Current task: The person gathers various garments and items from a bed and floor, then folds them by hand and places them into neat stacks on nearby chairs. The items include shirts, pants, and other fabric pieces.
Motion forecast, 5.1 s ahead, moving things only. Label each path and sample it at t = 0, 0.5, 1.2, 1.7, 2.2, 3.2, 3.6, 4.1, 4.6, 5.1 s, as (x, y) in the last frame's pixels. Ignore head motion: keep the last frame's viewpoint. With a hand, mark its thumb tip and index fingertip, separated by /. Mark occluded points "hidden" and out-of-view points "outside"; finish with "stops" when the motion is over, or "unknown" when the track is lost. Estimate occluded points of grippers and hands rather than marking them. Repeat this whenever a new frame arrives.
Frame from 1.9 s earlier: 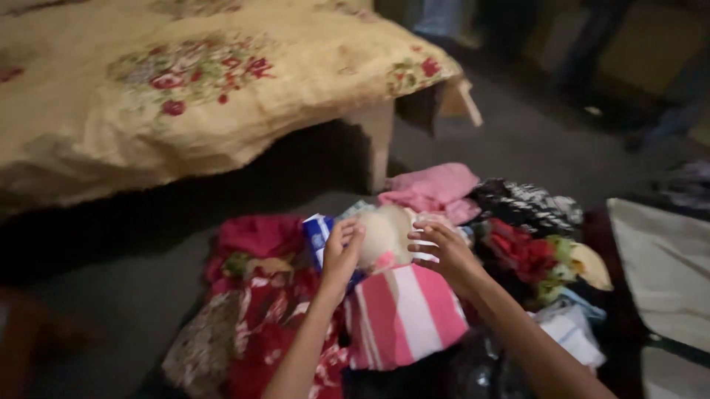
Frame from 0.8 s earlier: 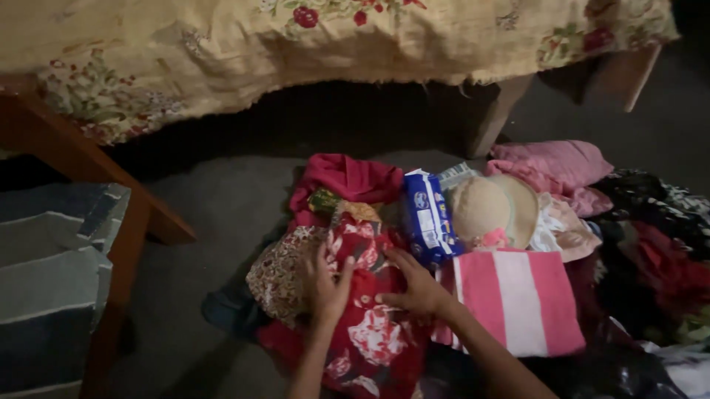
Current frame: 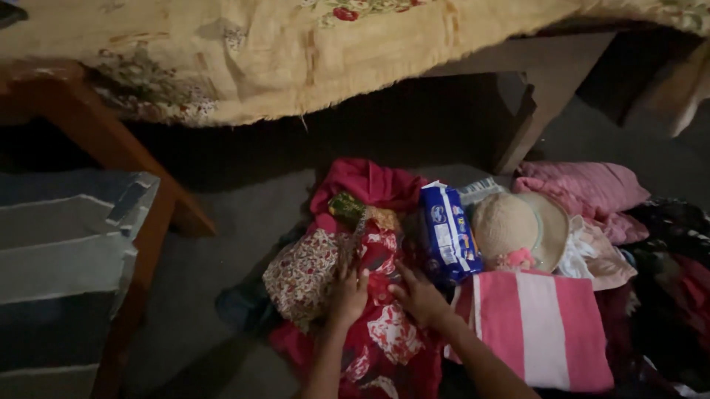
left hand: (367, 270)/(357, 257) (355, 252)/(353, 240) (343, 236)/(344, 217) (84, 242)/(204, 184) unknown
right hand: (391, 288)/(399, 260) (417, 280)/(407, 274) (481, 176)/(440, 188) (431, 91)/(381, 114) unknown

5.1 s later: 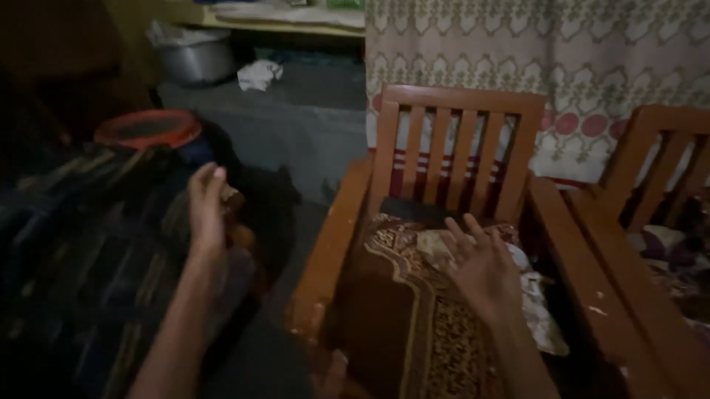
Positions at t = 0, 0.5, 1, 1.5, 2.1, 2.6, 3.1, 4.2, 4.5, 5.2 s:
dark striped fabric bag: (94, 266) (94, 266) (81, 229) (140, 261) (172, 251) (215, 217) (291, 204) (452, 277) (458, 269) outside
left hand: (216, 167)/(213, 158) (115, 181)/(32, 140) (158, 233)/(155, 215) (179, 231)/(147, 171) (141, 199)/(146, 172) (240, 127)/(251, 98) (379, 104)/(389, 37) (395, 240)/(375, 230) (381, 215)/(385, 218) outside
right hand: (494, 227)/(466, 213) (305, 161)/(308, 159) (222, 193)/(246, 197) (256, 268)/(290, 241) (250, 222)/(275, 203) (343, 215)/(369, 198) (452, 229)/(471, 214) (573, 341)/(630, 369) (554, 331)/(604, 347) outside

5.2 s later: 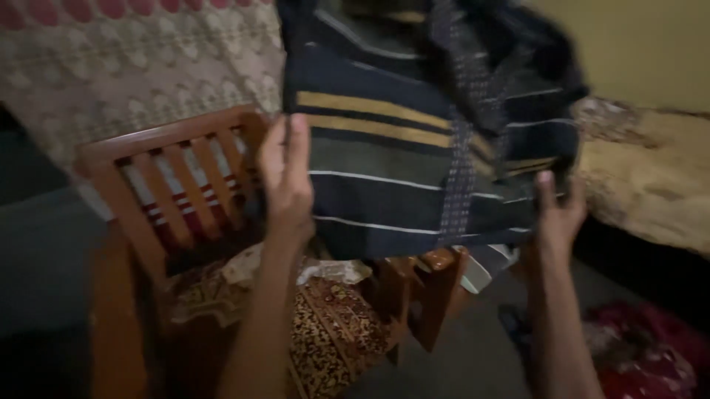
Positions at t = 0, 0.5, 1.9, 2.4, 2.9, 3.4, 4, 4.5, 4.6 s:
dark striped fabric bag: (427, 133) (690, 210) (488, 315) hidden hidden hidden hidden hidden hidden
left hand: (293, 123)/(311, 122) (547, 197)/(528, 193) (262, 243)/(267, 236) outside outside outside outside unknown
right hand: (542, 176)/(557, 170) outside (368, 205)/(360, 205) (126, 278)/(117, 282) (62, 314)/(46, 324) (92, 302)/(79, 301) (93, 312)/(75, 310) outside outside

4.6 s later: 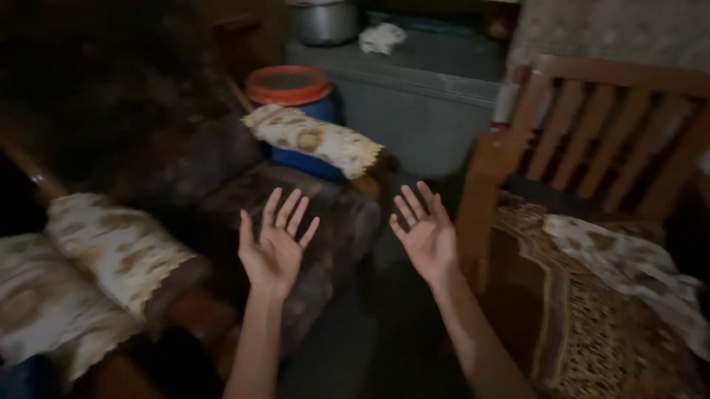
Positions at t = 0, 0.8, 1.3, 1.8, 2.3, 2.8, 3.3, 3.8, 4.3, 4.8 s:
folded blue denim shorts: (24, 380) (24, 380) outside outside outside (33, 281) (219, 230) (416, 231) (644, 313) outside
left hand: (242, 209)/(281, 186) (57, 342)/outside outside outside outside outside/(1, 277) (190, 212)/(206, 212) (387, 209)/(372, 201) (590, 285)/(567, 256) outside
right hand: (438, 196)/(420, 182) (152, 223)/(142, 217) outside outside (7, 344)/(29, 340) (111, 246)/(123, 250) (277, 211)/(279, 215) (476, 221)/(455, 218) outside/(694, 324) outside

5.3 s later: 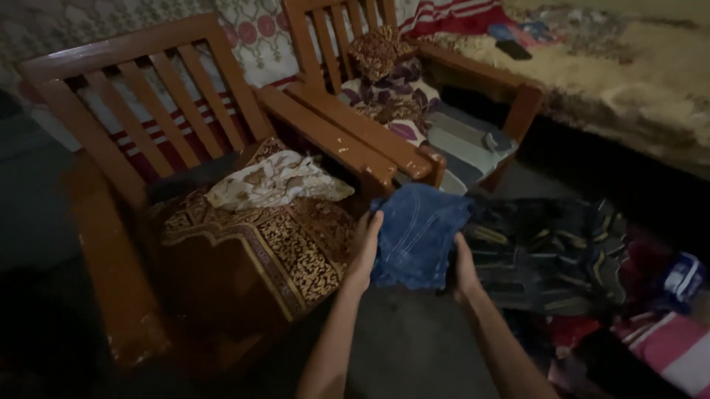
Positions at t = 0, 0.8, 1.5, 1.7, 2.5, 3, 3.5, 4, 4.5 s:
folded blue denim shorts: (417, 236) (440, 244) (455, 266) (471, 291) (469, 332) (469, 332) (469, 332) (469, 332) hidden
left hand: (378, 211)/(374, 210) (421, 228)/(416, 223) (428, 249)/(427, 250) (446, 270)/(444, 273) (393, 236)/(389, 230) (219, 227)/(224, 219) (79, 314)/(99, 287) outside unknown
right hand: (456, 231)/(440, 237) (477, 231)/(465, 232) (475, 257)/(484, 256) (499, 279)/(505, 282) (445, 219)/(436, 223) (288, 186)/(273, 195) (180, 244)/(154, 257) (151, 393)/(121, 390) outside

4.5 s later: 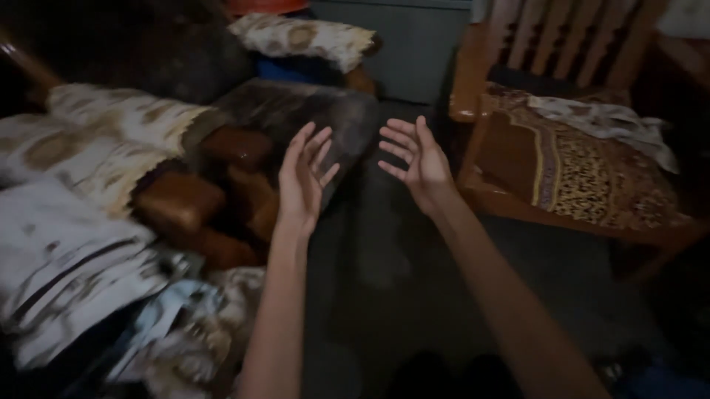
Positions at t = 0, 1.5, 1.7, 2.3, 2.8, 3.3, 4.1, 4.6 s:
stack of folded white, black and blue clothes: (78, 277) (78, 277) (78, 277) (78, 277) (78, 277) (45, 292) (78, 304) (119, 321)
left hand: (298, 136)/(312, 121) outside outside outside outside outside outside outside
right hand: (423, 116)/(390, 120) outside outside outside outside (0, 393)/outside (55, 396)/(39, 343) outside/(129, 367)

